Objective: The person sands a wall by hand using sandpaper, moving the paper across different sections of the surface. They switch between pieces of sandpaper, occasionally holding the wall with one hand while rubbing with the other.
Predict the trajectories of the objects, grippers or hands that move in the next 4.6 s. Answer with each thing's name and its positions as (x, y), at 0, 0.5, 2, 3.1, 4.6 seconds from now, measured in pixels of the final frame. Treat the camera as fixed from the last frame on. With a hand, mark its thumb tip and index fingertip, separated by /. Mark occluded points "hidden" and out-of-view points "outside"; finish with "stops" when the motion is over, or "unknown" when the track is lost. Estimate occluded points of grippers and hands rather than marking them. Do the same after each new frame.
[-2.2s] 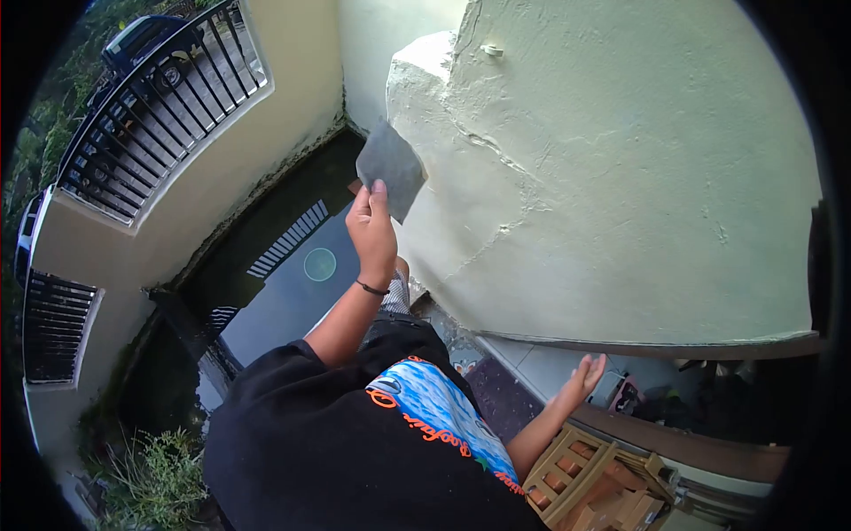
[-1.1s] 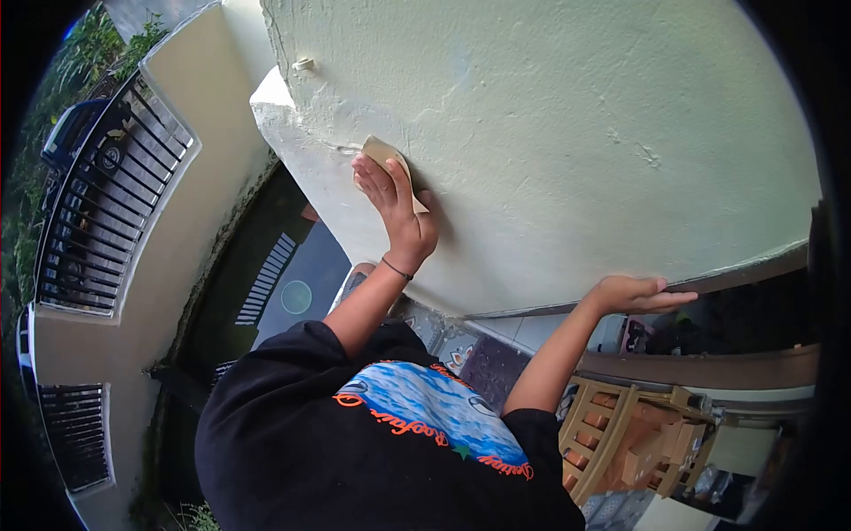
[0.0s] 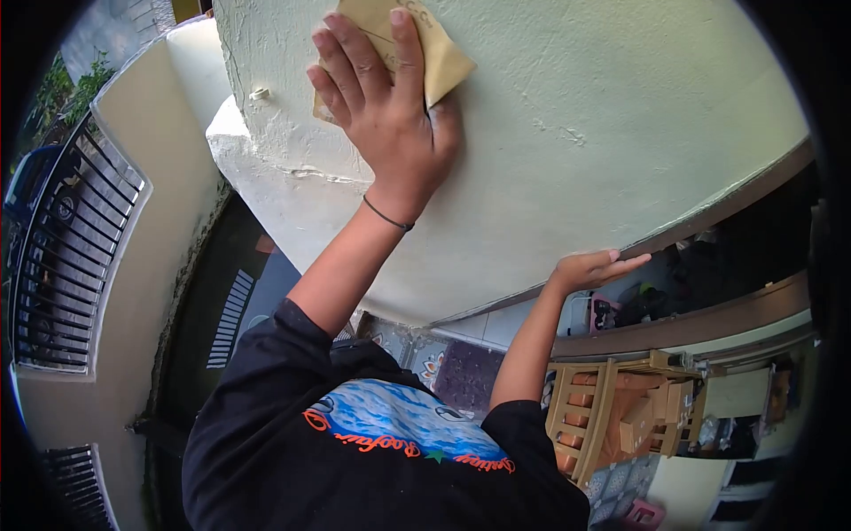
gray sandpaper sheet with tan backing: (396, 56) (475, 44) (457, 103) (495, 306) (551, 192)
left hand: (450, 99)/(435, 28) (511, 79)/(538, 21) (475, 152)/(509, 104) (503, 253)/(512, 279) (269, 148)/(241, 120)

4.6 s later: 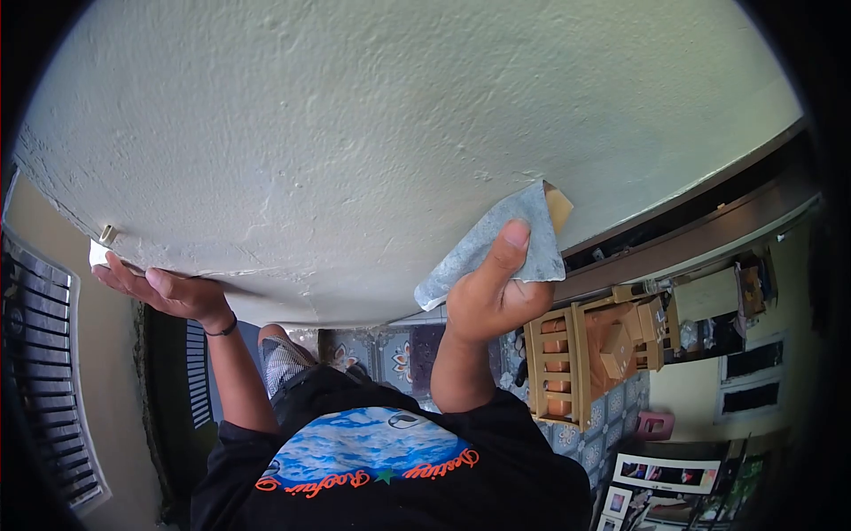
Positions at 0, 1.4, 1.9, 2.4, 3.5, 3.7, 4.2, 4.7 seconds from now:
right hand: (508, 220)/(522, 186) (499, 223)/(516, 187) (499, 216)/(519, 177) (495, 210)/(524, 174) (482, 217)/(509, 175) (483, 216)/(514, 173) (485, 210)/(516, 171) (487, 220)/(520, 181)

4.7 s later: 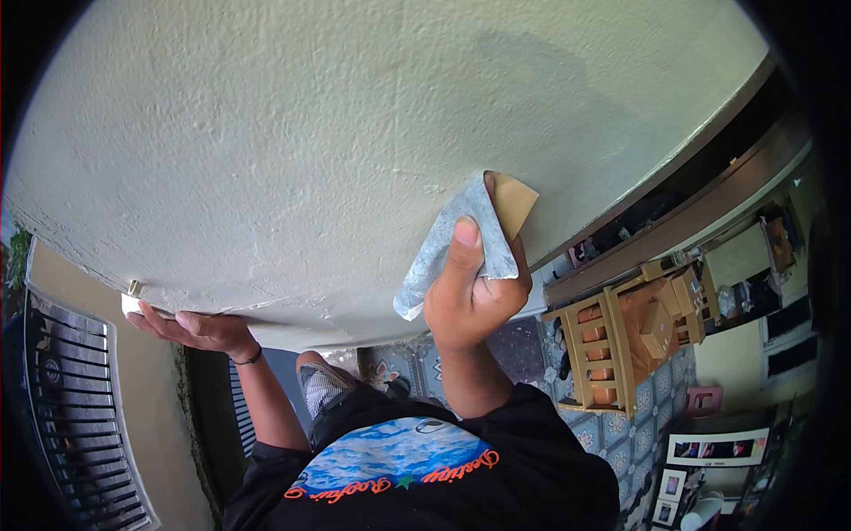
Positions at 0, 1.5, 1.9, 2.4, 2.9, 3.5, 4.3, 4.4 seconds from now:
gray sandpaper sheet with tan backing: (468, 236) (428, 244) (433, 250) (496, 256) (515, 180) (405, 360) (484, 277) (481, 274)
left hand: (184, 321)/(143, 302) (191, 316)/(149, 299) (184, 316)/(144, 300) (186, 320)/(147, 300) (183, 320)/(145, 302) (481, 236)/(510, 171) (238, 307)/(183, 287) (241, 313)/(186, 296)
right hand: (455, 228)/(480, 184) (414, 243)/(435, 194) (419, 241)/(440, 194) (507, 242)/(508, 211) (475, 192)/(518, 133) (412, 369)/(406, 366) (456, 290)/(480, 262) (467, 273)/(506, 250)

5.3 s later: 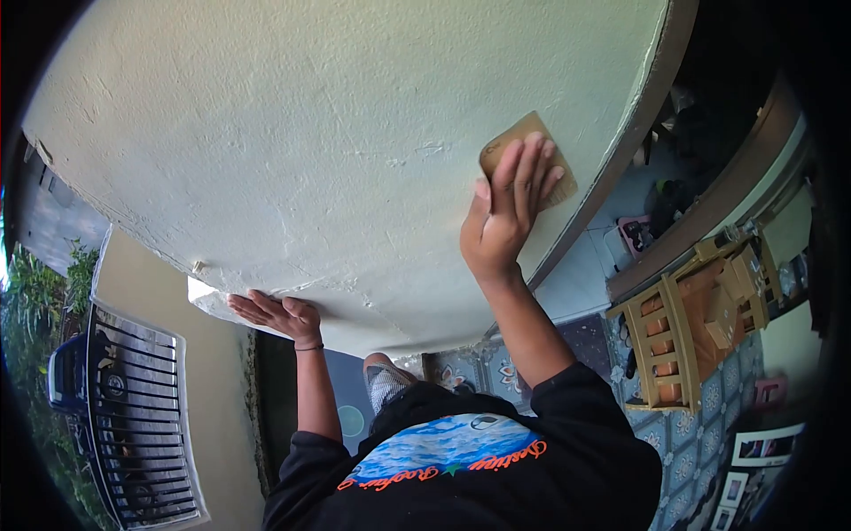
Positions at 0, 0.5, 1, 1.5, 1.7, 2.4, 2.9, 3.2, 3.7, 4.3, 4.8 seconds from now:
gray sandpaper sheet with tan backing: (527, 162) (545, 165) (489, 158) (534, 161) (515, 217) (566, 164) (592, 140) (582, 147) (573, 129) (524, 151) (512, 157)
left hand: (288, 300)/(249, 290) (269, 306)/(229, 288) (275, 295)/(231, 287) stops
right hand: (489, 182)/(512, 138) (508, 185)/(540, 141) (454, 181)/(505, 127) (499, 178)/(548, 136) (482, 233)/(511, 198) (533, 180)/(580, 148) (561, 155)/(601, 121) (553, 166)/(595, 133) (541, 143)/(589, 106) (487, 162)/(536, 109) (473, 159)/(537, 112)

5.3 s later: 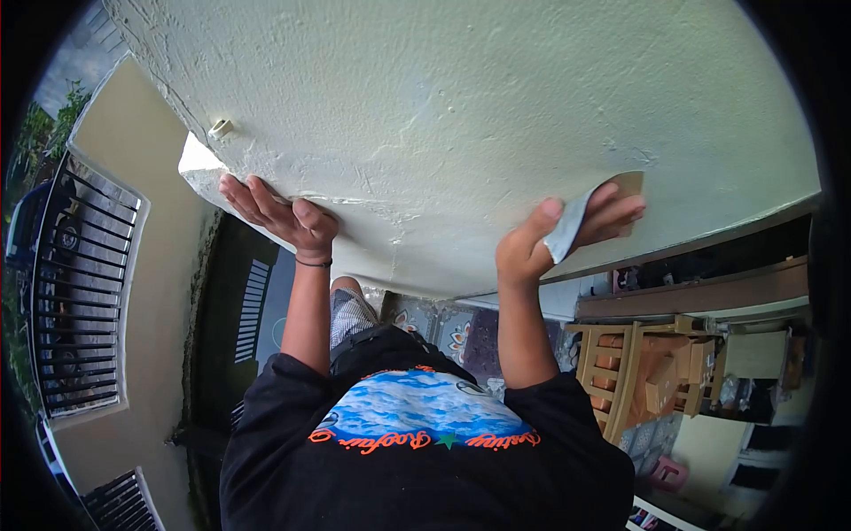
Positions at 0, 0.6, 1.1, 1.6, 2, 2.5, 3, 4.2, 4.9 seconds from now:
gray sandpaper sheet with tan backing: (590, 212) (540, 224) (621, 197) (700, 125) (460, 255) (649, 219) (483, 337) hidden (538, 264)
left hand: (301, 207)/(251, 175) (302, 206)/(253, 176) (302, 205)/(252, 174) (303, 204)/(252, 174) (301, 204)/(251, 174) (305, 208)/(250, 186) (442, 287)/(420, 251) unknown
right hand: (551, 204)/(613, 183) (512, 230)/(559, 198) (583, 191)/(642, 150) (630, 92)/(686, 37) (450, 259)/(424, 243) (683, 235)/(730, 225) (501, 327)/(490, 324) unknown

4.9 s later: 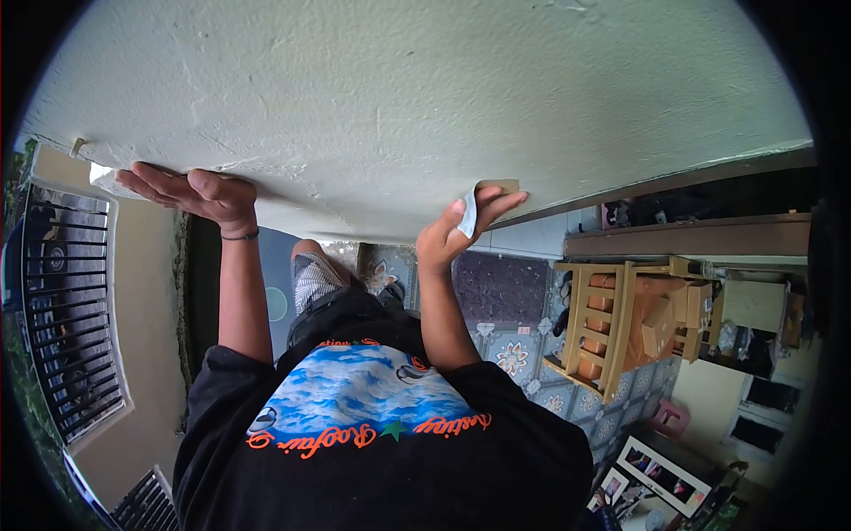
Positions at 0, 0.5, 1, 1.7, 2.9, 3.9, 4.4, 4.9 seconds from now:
gray sandpaper sheet with tan backing: (484, 203) (531, 198) (514, 195) (507, 195) (470, 189) (463, 195) (514, 190) (534, 178)
right hand: (466, 206)/(510, 186) (504, 194)/(553, 176) (486, 190)/(545, 191) (483, 187)/(541, 176) (429, 186)/(489, 171) (438, 201)/(480, 172) (483, 189)/(542, 166) (509, 168)/(585, 157)

